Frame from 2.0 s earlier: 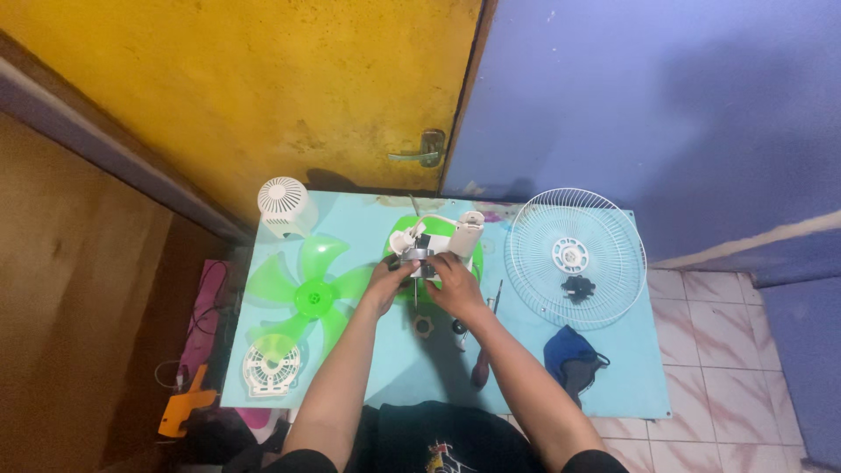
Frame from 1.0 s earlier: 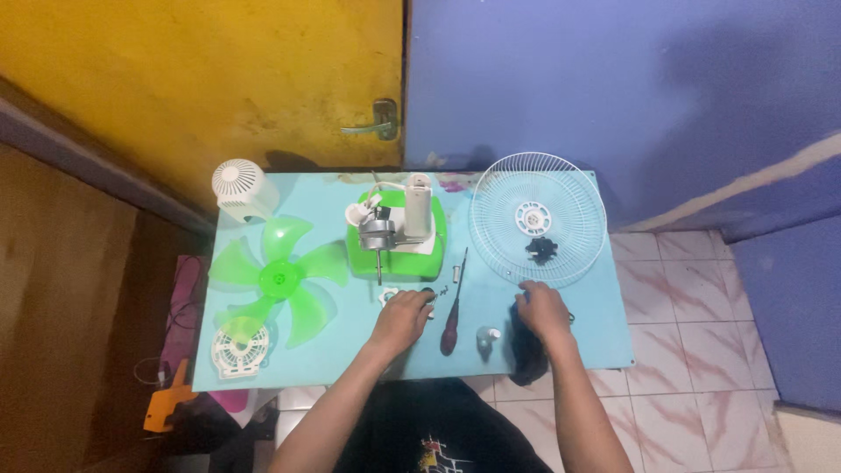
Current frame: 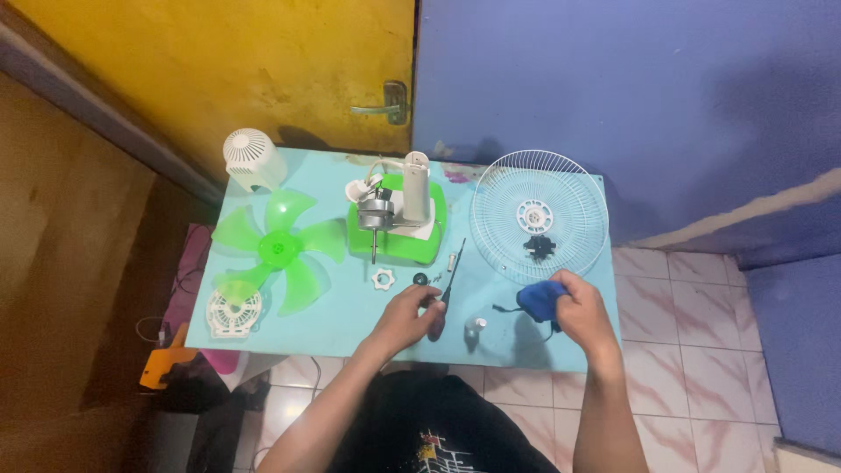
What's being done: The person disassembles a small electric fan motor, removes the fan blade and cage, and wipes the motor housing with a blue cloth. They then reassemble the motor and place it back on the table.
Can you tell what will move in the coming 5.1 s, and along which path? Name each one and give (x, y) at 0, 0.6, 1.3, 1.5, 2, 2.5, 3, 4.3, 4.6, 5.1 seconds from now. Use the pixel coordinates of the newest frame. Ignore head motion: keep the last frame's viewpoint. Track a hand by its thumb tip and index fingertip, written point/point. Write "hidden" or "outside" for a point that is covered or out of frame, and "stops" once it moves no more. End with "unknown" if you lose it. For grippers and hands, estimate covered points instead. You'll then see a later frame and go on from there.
blue cloth: (541, 301) (276, 332) (295, 364) (327, 341) (387, 367) (311, 354) (288, 305) (330, 268) (309, 266) (310, 277)
silver fan motor with shaft: (376, 214) (376, 214) (376, 214) (376, 214) (376, 214) (376, 214) (374, 215) (346, 237) (354, 241) (363, 233)
left hand: (440, 306)/(437, 293) (369, 285)/(376, 288) (395, 310)/(390, 300) (411, 306)/(404, 294) (428, 295)/(419, 302) (365, 241)/(353, 243) (385, 221)/(360, 217) (369, 261)/(347, 225) (363, 249)/(357, 225) (371, 249)/(377, 217)
right hand: (567, 299)/(547, 292) (406, 296)/(399, 295) (401, 304)/(398, 311) (420, 291)/(414, 303) (466, 274)/(462, 270) (447, 279)/(448, 258) (407, 286)/(411, 282) (401, 258)/(397, 258) (411, 263)/(411, 265) (405, 275)/(407, 256)

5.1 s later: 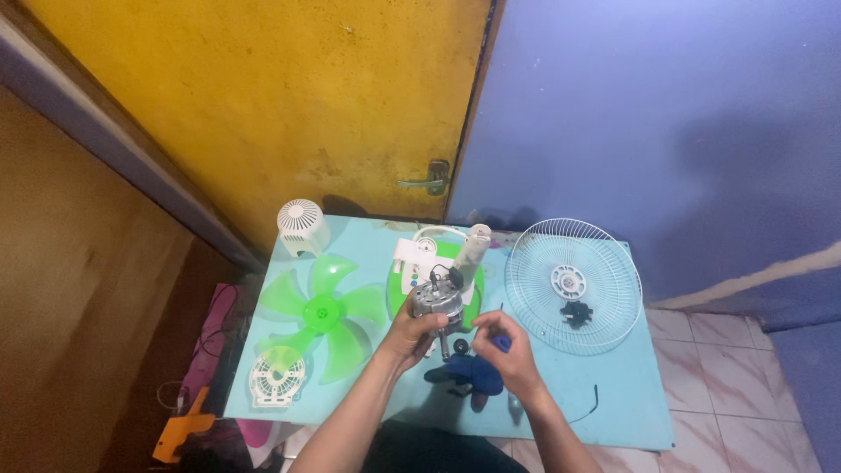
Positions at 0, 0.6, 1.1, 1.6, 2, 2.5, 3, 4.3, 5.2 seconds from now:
blue cloth: (477, 369) (471, 355) (487, 332) (462, 319) (464, 316) (460, 326) (461, 329) (517, 343) (500, 331)
silver fan motor with shaft: (438, 304) (463, 307) (438, 308) (444, 308) (437, 304) (440, 303) (438, 305) (433, 311) (432, 321)
left hand: (444, 319)/(443, 286) (458, 327)/(452, 285) (443, 314)/(438, 301) (428, 303)/(442, 301) (433, 299)/(443, 299) (424, 297)/(442, 295) (429, 296)/(438, 298) (423, 312)/(430, 293) (423, 328)/(435, 306)
right hand: (469, 344)/(470, 325) (472, 324)/(471, 316) (479, 332)/(496, 309) (461, 342)/(462, 314) (469, 332)/(462, 310) (474, 342)/(455, 322) (470, 345)/(452, 328) (525, 310)/(519, 299) (479, 322)/(464, 315)

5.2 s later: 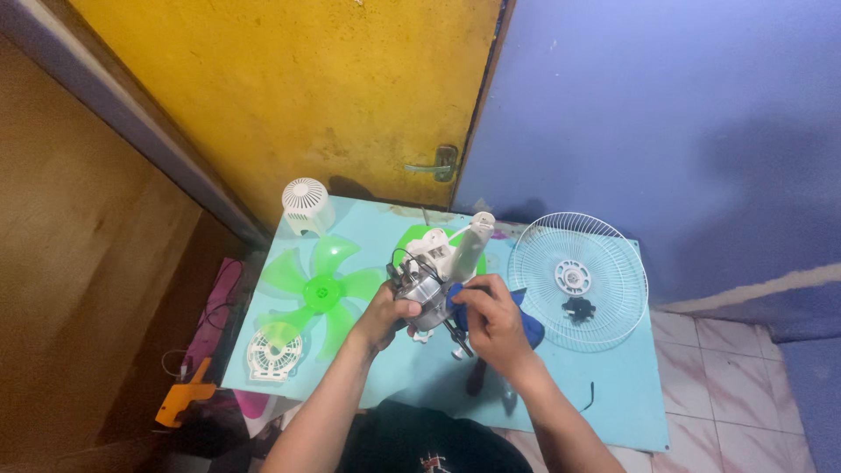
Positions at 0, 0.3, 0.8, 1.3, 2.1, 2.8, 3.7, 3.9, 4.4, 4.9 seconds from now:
blue cloth: (493, 313) (458, 321) (477, 320) (477, 336) (474, 346) (455, 318) (470, 344) (455, 322) (469, 341) (460, 320)
right hand: (473, 303)/(457, 295) (482, 299)/(466, 292) (493, 310)/(479, 302) (485, 327)/(482, 308) (462, 313)/(451, 305) (465, 320)/(456, 310) (468, 309)/(457, 304) stops

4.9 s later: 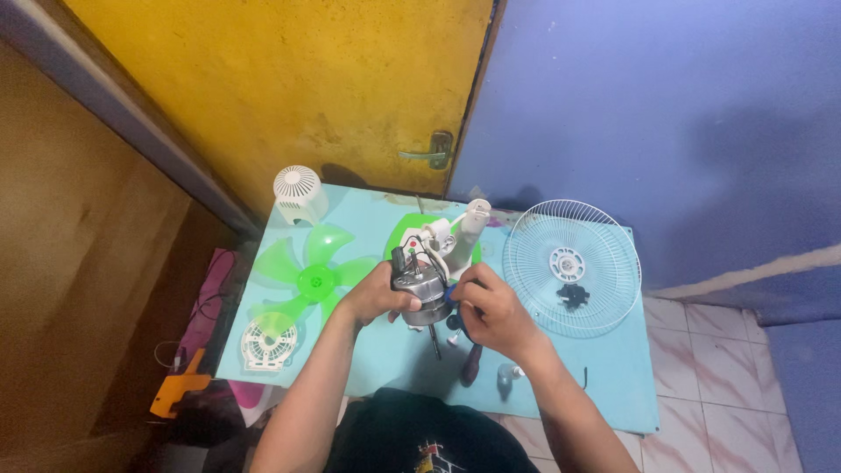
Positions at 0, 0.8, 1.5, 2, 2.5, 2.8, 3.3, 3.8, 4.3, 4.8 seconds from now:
blue cloth: (457, 309) (465, 365) (445, 355) (451, 316) (464, 320) (451, 325) (454, 334) (441, 334) (450, 322) (452, 328)
silver fan motor with shaft: (422, 294) (426, 288) (439, 287) (431, 287) (420, 288) stops
left hand: (415, 304)/(426, 278) (418, 301)/(428, 266) (424, 270)/(428, 269) (426, 276)/(425, 265) (401, 269)/(424, 270) (409, 273)/(423, 272) (416, 275)/(422, 269) stops
right hand: (466, 299)/(456, 295) (448, 312)/(442, 300) (426, 311)/(445, 287) (419, 317)/(451, 286) (468, 301)/(466, 289) (454, 302)/(447, 288) stops

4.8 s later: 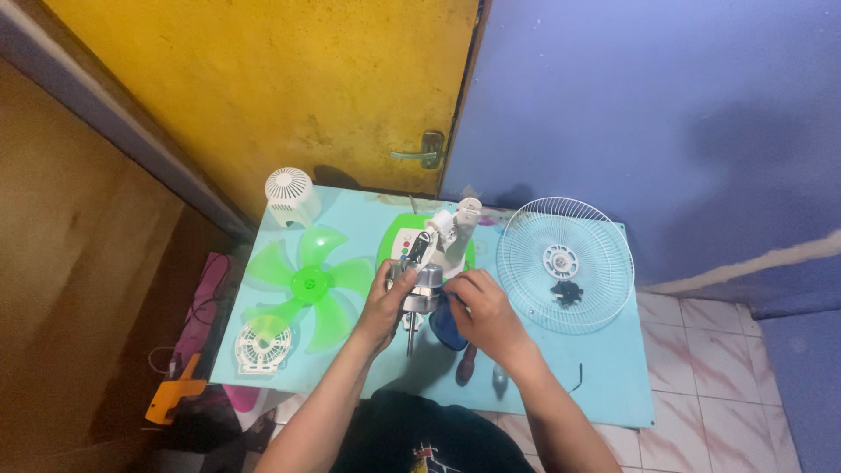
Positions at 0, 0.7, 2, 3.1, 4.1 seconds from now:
blue cloth: (447, 325) (463, 307) (443, 290) (456, 325) (466, 312)
silver fan motor with shaft: (419, 288) (415, 275) (426, 273) (402, 274) (412, 285)
left hand: (410, 270)/(414, 267) (385, 256)/(420, 260) (398, 251)/(434, 260) (371, 249)/(405, 254) (395, 258)/(421, 263)
right hand: (454, 302)/(449, 291) (471, 281)/(476, 274) (448, 304)/(442, 290) (461, 317)/(476, 288) (477, 290)/(476, 262)

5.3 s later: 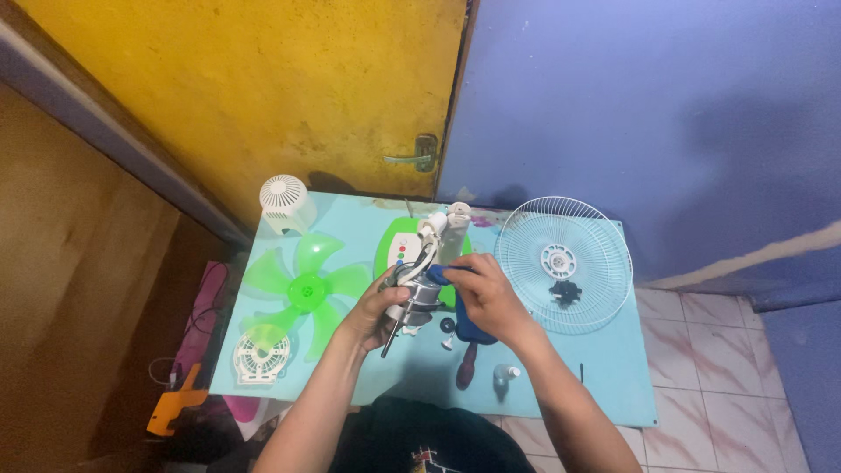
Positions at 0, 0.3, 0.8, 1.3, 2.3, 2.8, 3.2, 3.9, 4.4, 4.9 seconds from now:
blue cloth: (465, 315) (454, 323) (457, 319) (457, 326) (438, 336) (437, 327) (471, 325) (437, 328) (451, 334) (429, 322)
silver fan motor with shaft: (415, 298) (417, 300) (417, 298) (411, 289) (413, 276) (410, 274) (406, 272) (410, 275) (419, 285) (413, 275)
left hand: (405, 292)/(420, 267) (407, 294)/(425, 267) (404, 285)/(427, 268) (396, 269)/(423, 269) (389, 259)/(419, 262) (376, 257)/(412, 257) (374, 257)/(406, 254) (380, 266)/(413, 262) (399, 279)/(426, 264) (387, 262)/(416, 258)
right hand: (453, 287)/(441, 273) (452, 289)/(439, 280) (459, 291)/(447, 280) (461, 298)/(452, 282) (457, 314)/(450, 290) (457, 306)/(452, 285) (490, 292)/(489, 278) (457, 298)/(454, 277) (460, 291)/(450, 276) (449, 300)/(450, 282)

